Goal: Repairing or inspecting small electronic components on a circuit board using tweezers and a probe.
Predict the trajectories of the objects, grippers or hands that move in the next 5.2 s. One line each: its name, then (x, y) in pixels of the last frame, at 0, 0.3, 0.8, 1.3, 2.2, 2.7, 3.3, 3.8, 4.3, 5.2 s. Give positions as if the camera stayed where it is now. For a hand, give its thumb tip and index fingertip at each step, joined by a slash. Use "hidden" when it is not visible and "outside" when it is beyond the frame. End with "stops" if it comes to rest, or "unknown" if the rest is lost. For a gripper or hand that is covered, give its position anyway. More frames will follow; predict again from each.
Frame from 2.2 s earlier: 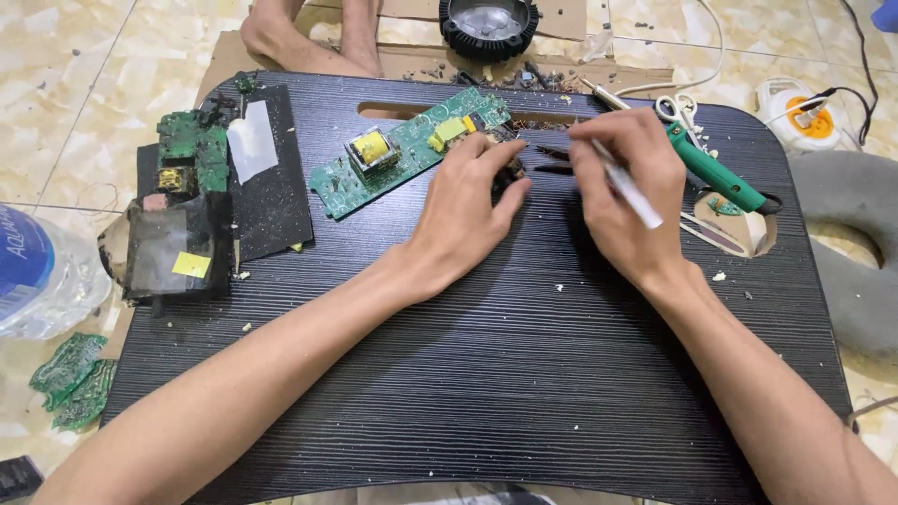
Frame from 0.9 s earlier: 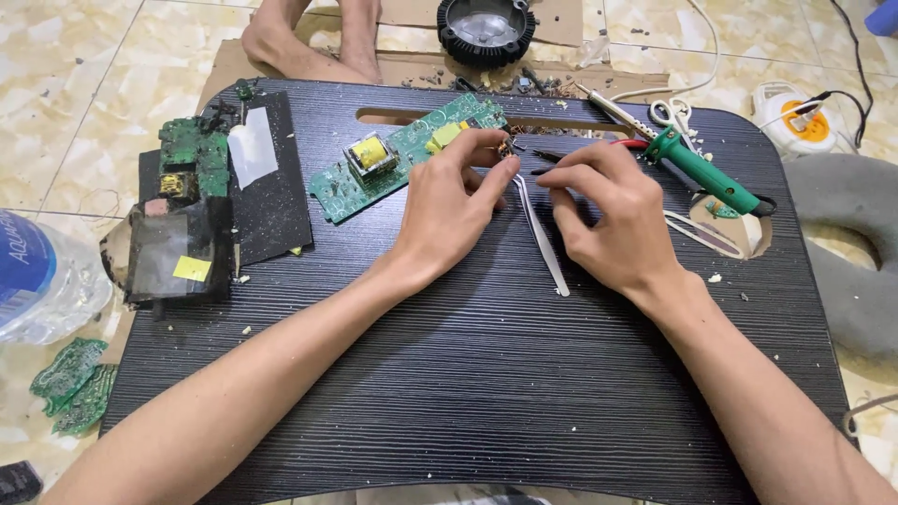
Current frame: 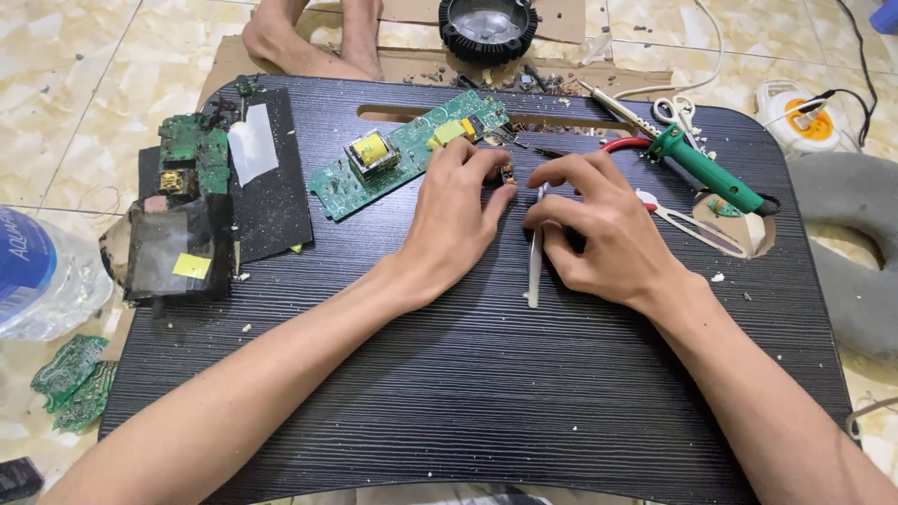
silver metal tweezers: (536, 248) (515, 236) (537, 196) (600, 123) (588, 167) (584, 160) (583, 159) (574, 152) (575, 155) (567, 172)
left hand: (511, 185)/(508, 161) (513, 188)/(507, 162) (515, 191)/(504, 167) (525, 197)/(502, 180) (524, 198)/(498, 185) (526, 199)/(495, 186) (523, 201)/(493, 185) (518, 197)/(508, 174) stops
right hand: (548, 218)/(530, 224) (551, 222)/(525, 225) (571, 179)/(546, 184) (562, 152)/(566, 141) (542, 174)/(555, 176) (531, 162)/(545, 174) (529, 162)/(544, 175) (521, 166)/(538, 182) stops

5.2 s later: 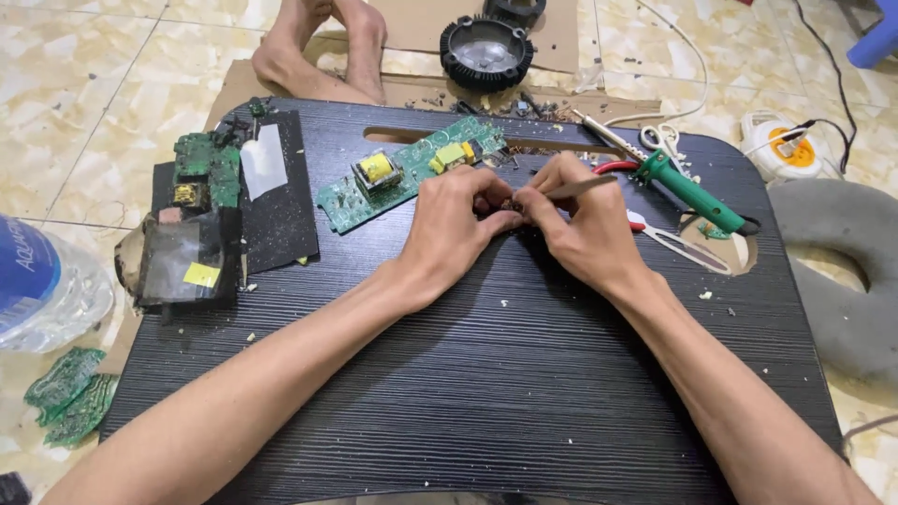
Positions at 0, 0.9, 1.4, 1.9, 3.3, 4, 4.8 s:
silver metal tweezers: (564, 192) (577, 172) (578, 180) (604, 163) stops
small copper coil component: (508, 205) (513, 201) (513, 199) (511, 181) (518, 175) (526, 170) (521, 167)
left hand: (514, 218)/(512, 197) (522, 215)/(509, 192) (518, 214)/(513, 192) (501, 195)/(516, 158) (509, 192)/(519, 151) (519, 188)/(515, 152) (529, 182)/(515, 149)
right hand: (520, 189)/(537, 206) (532, 177)/(544, 192) (528, 181)/(541, 195) (567, 148)/(572, 164) (590, 142)/(569, 159) (602, 138)/(575, 153) (581, 147)/(577, 154)

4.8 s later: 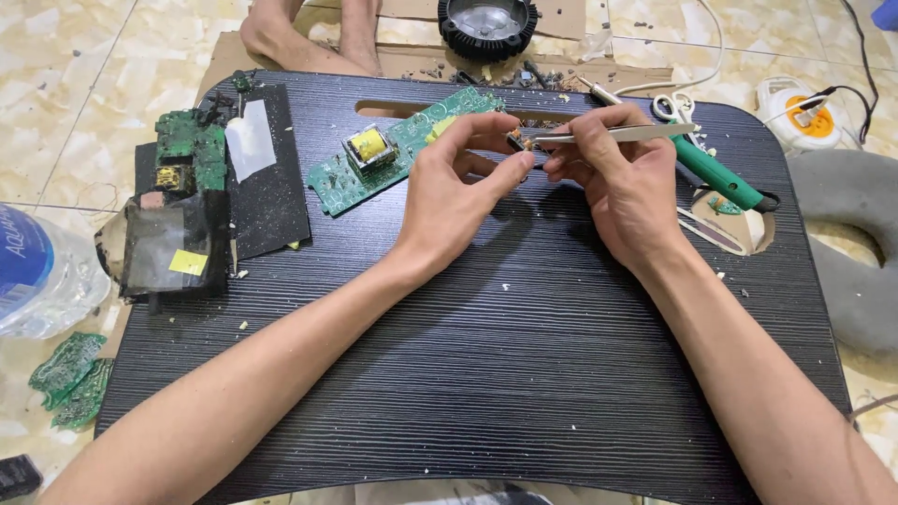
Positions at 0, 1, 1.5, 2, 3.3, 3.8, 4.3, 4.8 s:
silver metal tweezers: (612, 135) (597, 144) (588, 147) (590, 144) (578, 160) (582, 158) (583, 157) (591, 162)
small copper coil component: (521, 142) (509, 174) (505, 175) (506, 174) (522, 175) (529, 170) (527, 179) (516, 163)
left hand: (529, 158)/(514, 122) (514, 187)/(499, 168) (512, 185)/(498, 166) (510, 184)/(501, 170) (529, 192)/(518, 171) (538, 187)/(523, 170) (531, 198)/(524, 173) (524, 176)/(518, 156)
right hand: (586, 119)/(581, 127) (547, 142)/(559, 152) (544, 146)/(549, 153) (548, 143)/(554, 146) (537, 156)/(533, 154) (537, 155)/(536, 149) (536, 155)/(537, 151) (544, 160)/(543, 157)

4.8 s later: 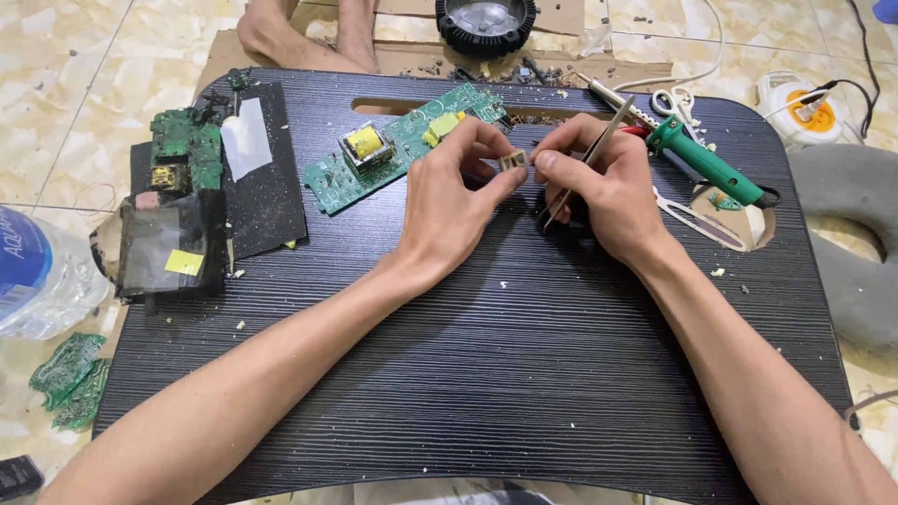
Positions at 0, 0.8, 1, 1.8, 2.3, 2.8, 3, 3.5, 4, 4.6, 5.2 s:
silver metal tweezers: (589, 160) (612, 138) (608, 137) (602, 134) (598, 135) (598, 138) (598, 131) (597, 131) (603, 138) (590, 148) (590, 148)
left hand: (521, 174)/(515, 154) (541, 173)/(515, 138) (542, 166)/(508, 136) (542, 169)/(506, 143) (537, 174)/(507, 141) (537, 176)/(514, 139) (541, 183)/(515, 147) (548, 183)/(516, 150) (542, 181)/(511, 149) (530, 181)/(504, 148) (527, 180)/(502, 143)
right hand: (542, 158)/(541, 155) (593, 106)/(575, 117) (576, 121)/(575, 131) (548, 143)/(564, 128) (541, 148)/(560, 129) (538, 150)/(553, 134) (543, 145)/(555, 135) (548, 140)/(556, 133) (543, 146)/(556, 135) (524, 151)/(540, 145) (520, 151)/(540, 142)

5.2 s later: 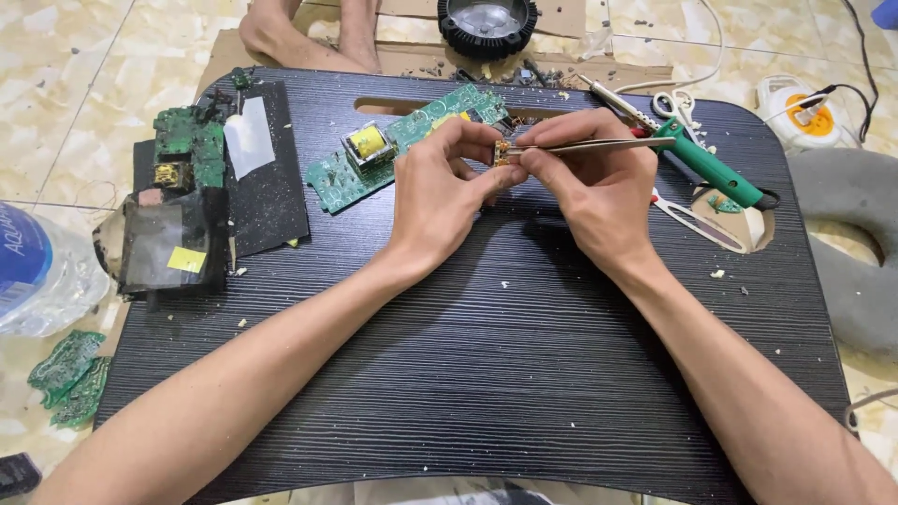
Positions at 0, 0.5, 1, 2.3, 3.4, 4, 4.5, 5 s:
silver metal tweezers: (589, 146) (588, 140) (583, 123) (593, 123) (595, 137) (594, 137) (555, 149) (608, 127)
small copper coil component: (504, 153) (505, 154) (507, 167) (510, 148) (515, 157) (504, 131) (520, 140) (514, 143)
left hand: (527, 178)/(502, 141) (526, 178)/(503, 144) (529, 192)/(510, 152) (512, 164)/(519, 135) (520, 169)/(519, 141) (512, 146)/(507, 119) (533, 156)/(526, 123) (524, 164)/(518, 133)
right hand: (519, 150)/(539, 140) (525, 149)/(535, 144) (534, 144)/(542, 135) (576, 111)/(573, 114) (563, 127)/(567, 114) (555, 136)/(554, 120) (521, 158)/(518, 146) (606, 100)/(581, 120)

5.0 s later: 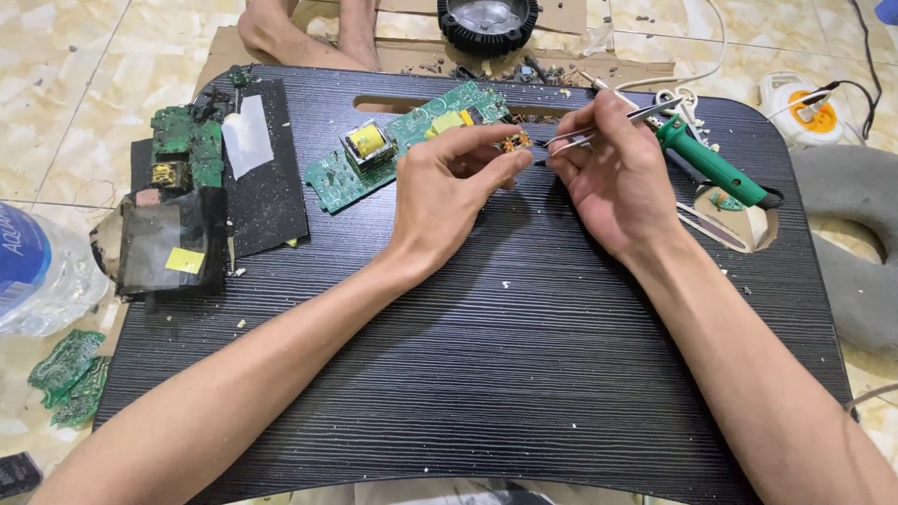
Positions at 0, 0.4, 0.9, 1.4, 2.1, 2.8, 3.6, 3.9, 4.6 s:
silver metal tweezers: (610, 125) (604, 122) (589, 131) (566, 146) (575, 140) (567, 146) (564, 149) (566, 150) (586, 148)
small copper coil component: (515, 142) (501, 130) (503, 127) (508, 145) (517, 143) (508, 160) (508, 163) (510, 160) (505, 139)
left hand: (526, 163)/(519, 132) (511, 139)/(514, 121) (482, 121)/(511, 142) (491, 139)/(516, 139) (500, 143)/(505, 136) (494, 137)/(496, 142) (496, 145)/(496, 146) (497, 141)/(498, 132) (516, 146)/(509, 120)
right hand: (608, 98)/(583, 118) (584, 107)/(577, 115) (561, 121)/(558, 115) (509, 169)/(507, 129) (523, 155)/(527, 128) (515, 175)/(513, 146) (513, 179)/(523, 145) (512, 176)/(525, 148) (510, 167)/(529, 141)

